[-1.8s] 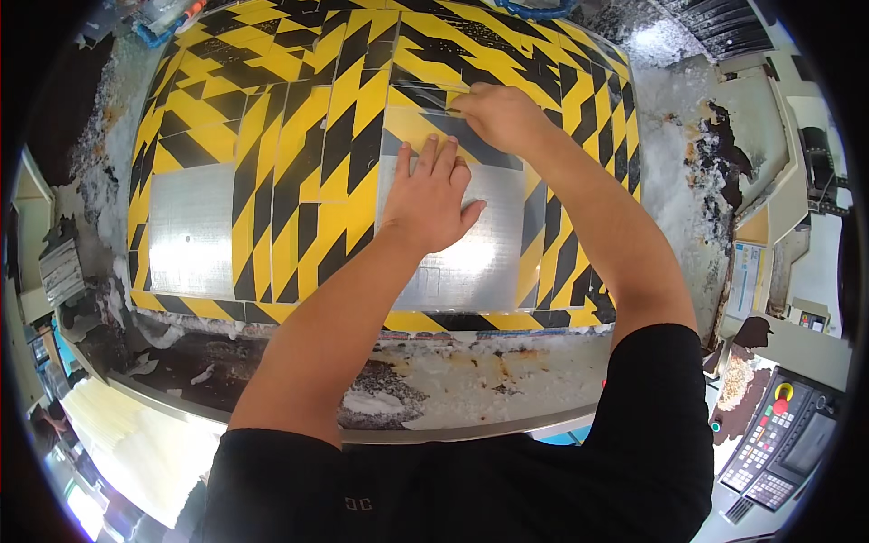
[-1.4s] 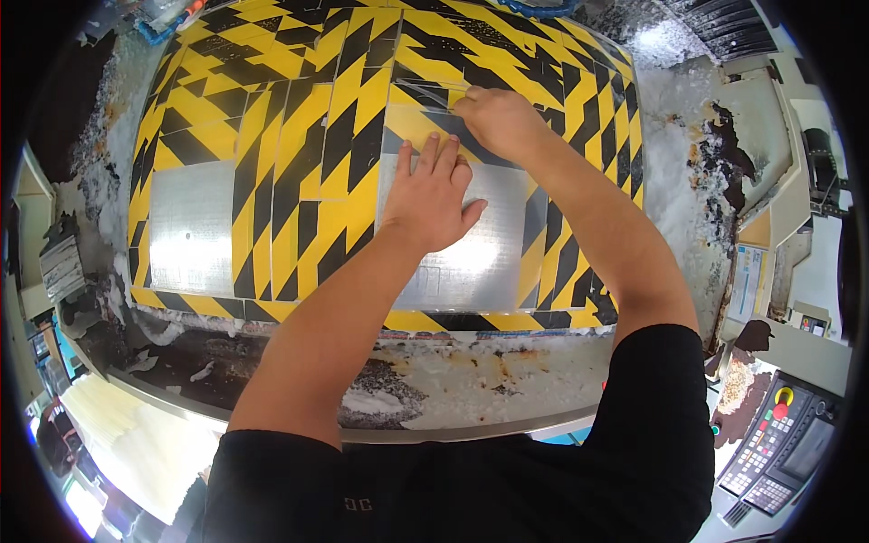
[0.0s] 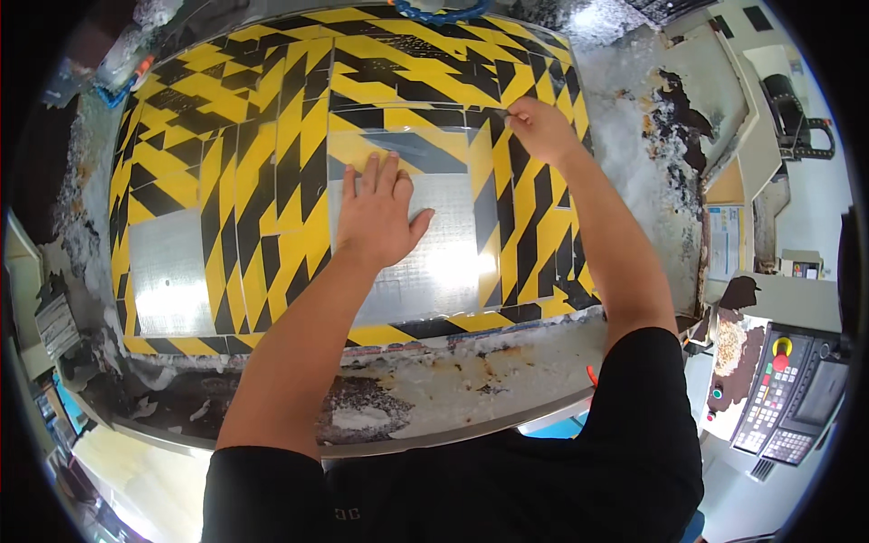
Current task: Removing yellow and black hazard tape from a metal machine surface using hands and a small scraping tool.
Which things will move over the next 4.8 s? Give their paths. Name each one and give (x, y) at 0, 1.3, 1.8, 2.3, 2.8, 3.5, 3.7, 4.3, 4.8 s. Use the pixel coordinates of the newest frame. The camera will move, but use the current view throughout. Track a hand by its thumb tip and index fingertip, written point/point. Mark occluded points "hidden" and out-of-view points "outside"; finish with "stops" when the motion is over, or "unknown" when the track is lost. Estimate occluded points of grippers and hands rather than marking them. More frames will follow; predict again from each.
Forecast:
clear plastic sheet: (411, 224) (413, 284) (72, 357) (116, 476) hidden hidden hidden hidden hidden
small metal scraper blade: (504, 114) (499, 333) (535, 278) (477, 301) (467, 286) (555, 235) (554, 230) (465, 276) (466, 257)
bunch of yellow and black hazard tape strips: hidden hidden hidden hidden hidden (487, 287) (482, 262) (292, 261) (386, 300)
left hand: (422, 210)/(398, 173) (322, 303)/(314, 277) (112, 497)/(98, 480) (143, 537)/(139, 526) (136, 526)/(136, 529) (480, 291)/(485, 278) (462, 229)/(462, 223) (264, 252)/(265, 248) (374, 289)/(369, 283)
right hand: (508, 120)/(508, 113) (496, 323)/(494, 329) (532, 286)/(533, 282) (486, 315)/(486, 310) (478, 294)/(485, 288) (552, 241)/(548, 244) (554, 243)/(554, 245) (481, 283)/(484, 279) (477, 271)/(485, 264)

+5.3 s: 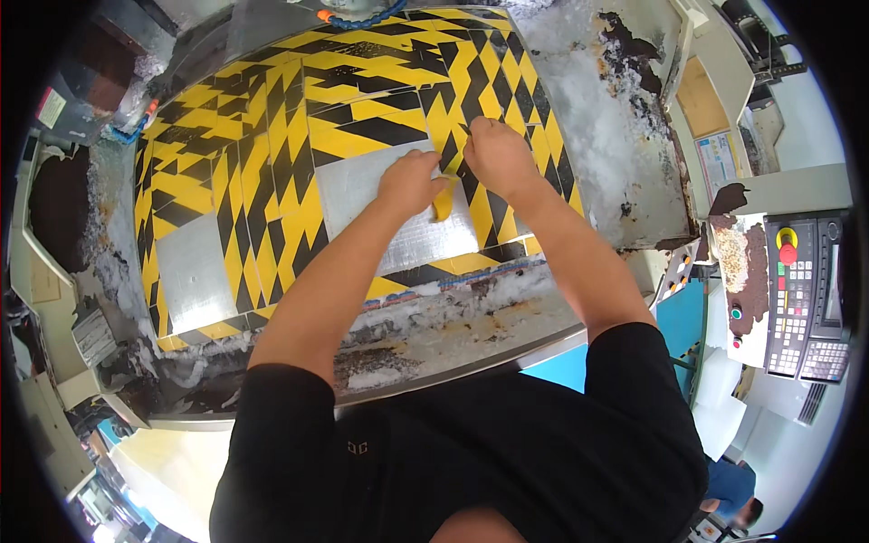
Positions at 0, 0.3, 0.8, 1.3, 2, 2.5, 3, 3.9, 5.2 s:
small metal scraper blade: (473, 175) (491, 152) hidden hidden hidden hidden hidden (427, 144) (441, 143)
bunch of yellow and black hazard tape strips: (443, 198) (451, 174) (441, 175) (429, 119) (357, 166) (362, 191) (369, 207) (343, 220) (304, 230)
left hand: (443, 180)/(436, 162) (446, 153)/(435, 151) (438, 155)/(434, 153) (420, 104)/(416, 110) (334, 151)/(340, 144) (339, 182)/(354, 174) (351, 197)/(364, 191) (321, 210)/(329, 202) (308, 238)/(307, 236)
right hand: (473, 144)/(479, 138) (491, 154)/(496, 158) (454, 160)/(459, 174) (442, 89)/(443, 98) (411, 139)/(402, 144) (386, 188)/(381, 173) (392, 192)/(388, 187) (430, 134)/(431, 142) (443, 135)/(448, 140)

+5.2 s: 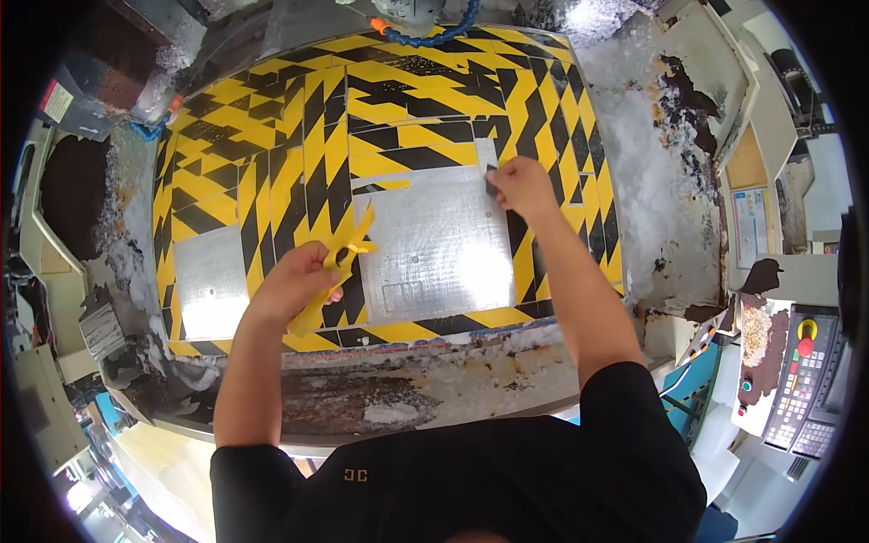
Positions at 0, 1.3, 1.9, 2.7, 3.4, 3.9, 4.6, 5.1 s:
small metal scraper blade: (490, 182) (348, 300) (470, 157) (386, 162) hidden hidden hidden hidden
bunch of yellow and black hazard tape strips: (337, 265) (347, 222) (344, 297) (367, 320) (368, 322) (366, 323) stops
left hand: (340, 274)/(338, 271) (349, 209)/(356, 212) (343, 304)/(347, 303) (366, 331)/(365, 334) (368, 340)/(360, 337) (367, 339)/(357, 337) (365, 339)/(354, 341) (364, 342)/(351, 341)
right hand: (494, 175)/(498, 180) (363, 305)/(366, 292) (478, 158)/(483, 152) (394, 163)/(399, 158) (376, 161)/(377, 154) (378, 143)/(370, 139) (390, 147)/(371, 143) (388, 161)/(383, 156)

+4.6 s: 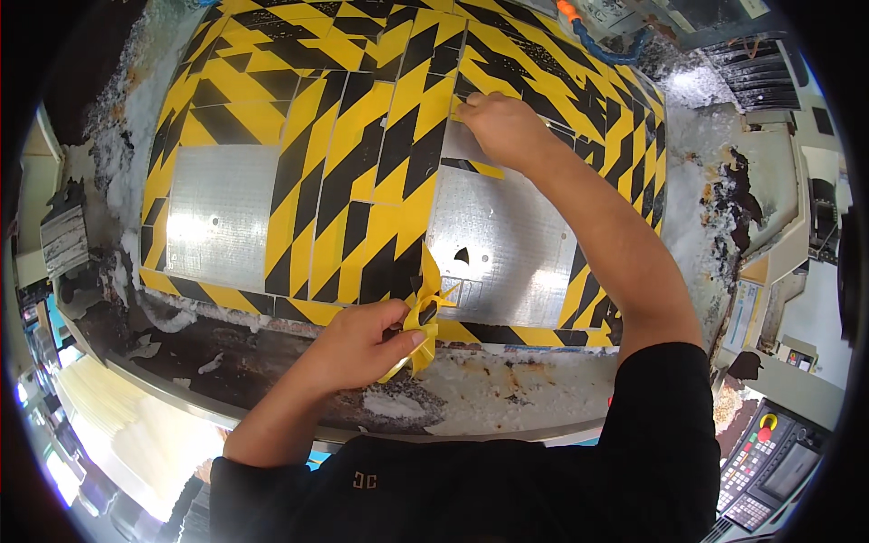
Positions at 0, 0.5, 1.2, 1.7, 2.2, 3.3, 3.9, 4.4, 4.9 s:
left hand: (420, 337)/(400, 333) (425, 342)/(401, 334) (424, 343)/(400, 336) (424, 342)/(399, 335) (428, 345)/(403, 337) (423, 331)/(403, 328) (417, 314)/(421, 308) (423, 337)/(419, 337) (423, 338)/(419, 337)
right hand: (489, 126)/(468, 112) (482, 140)/(479, 133) (461, 129)/(470, 128) (460, 126)/(471, 125) (481, 135)/(488, 137) (590, 143)/(585, 143) (494, 189)/(499, 184) (475, 156)/(476, 141) (479, 175)/(484, 172)

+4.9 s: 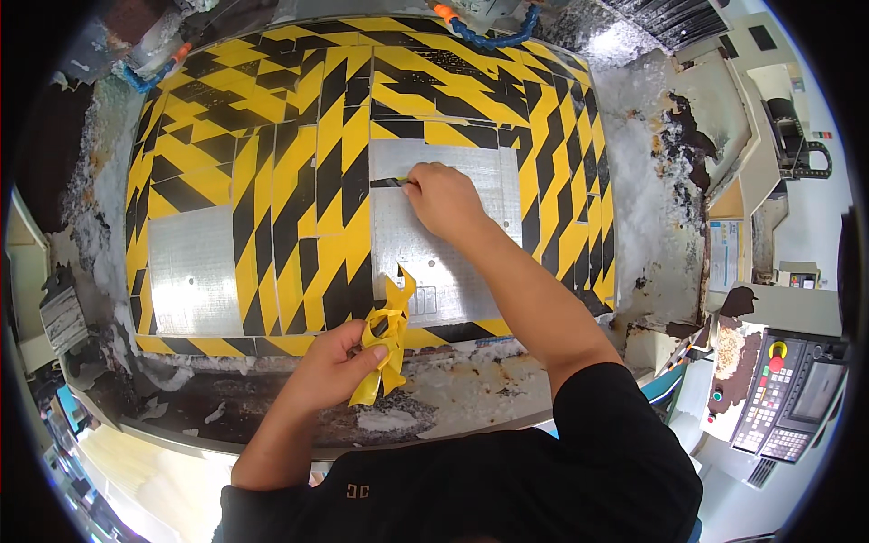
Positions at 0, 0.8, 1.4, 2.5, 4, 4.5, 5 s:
small metal scraper blade: (398, 181) (429, 146) hidden hidden hidden (439, 275) (476, 203)
bunch of yellow and black hazard tape strips: (387, 338) (385, 337) (388, 339) (369, 321) (357, 327) (325, 263) (406, 177)
left hand: (384, 348)/(382, 349) (385, 349)/(377, 353) (388, 350)/(381, 353) (358, 331)/(367, 317) (330, 342)/(349, 317) (319, 276)/(317, 259) (398, 198)/(395, 192)
right hand: (411, 189)/(417, 185) (433, 153)/(439, 153) (456, 133)/(463, 131) (494, 202)/(493, 208) (389, 304)/(363, 290) (439, 286)/(448, 282) (469, 215)/(472, 209)

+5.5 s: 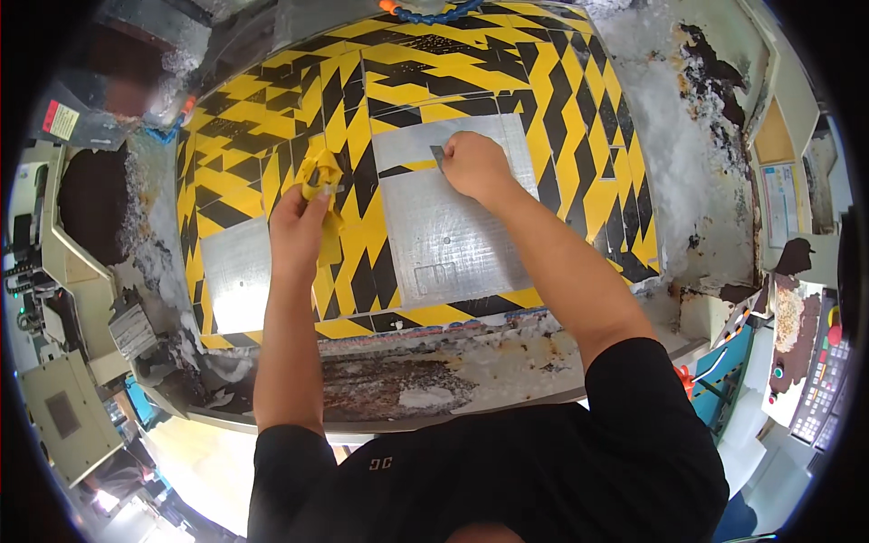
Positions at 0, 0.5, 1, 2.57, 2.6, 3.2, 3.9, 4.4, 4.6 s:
small metal scraper blade: (439, 155) (433, 153) (441, 146) hidden hidden (496, 220) (546, 255) (508, 245) hidden
bunch of yellow and black hazard tape strips: (320, 183) (339, 239) (351, 239) (339, 230) (340, 231) (407, 259) (459, 256) (470, 252) (470, 295)
left hand: (325, 191)/(330, 193) (336, 245)/(338, 239) (356, 262)/(352, 264) (347, 257)/(342, 254) (347, 258)/(342, 256) (407, 273)/(411, 261) (456, 260)/(454, 245) (442, 271)/(447, 242) (469, 296)/(481, 261)
right hand: (452, 157)/(450, 154) (449, 158)/(462, 145) (456, 155)/(464, 149) (453, 110)/(464, 109) (453, 111)/(463, 109) (491, 229)/(494, 240) (550, 247)/(539, 238) (510, 254)/(507, 229) (506, 283)/(499, 272)

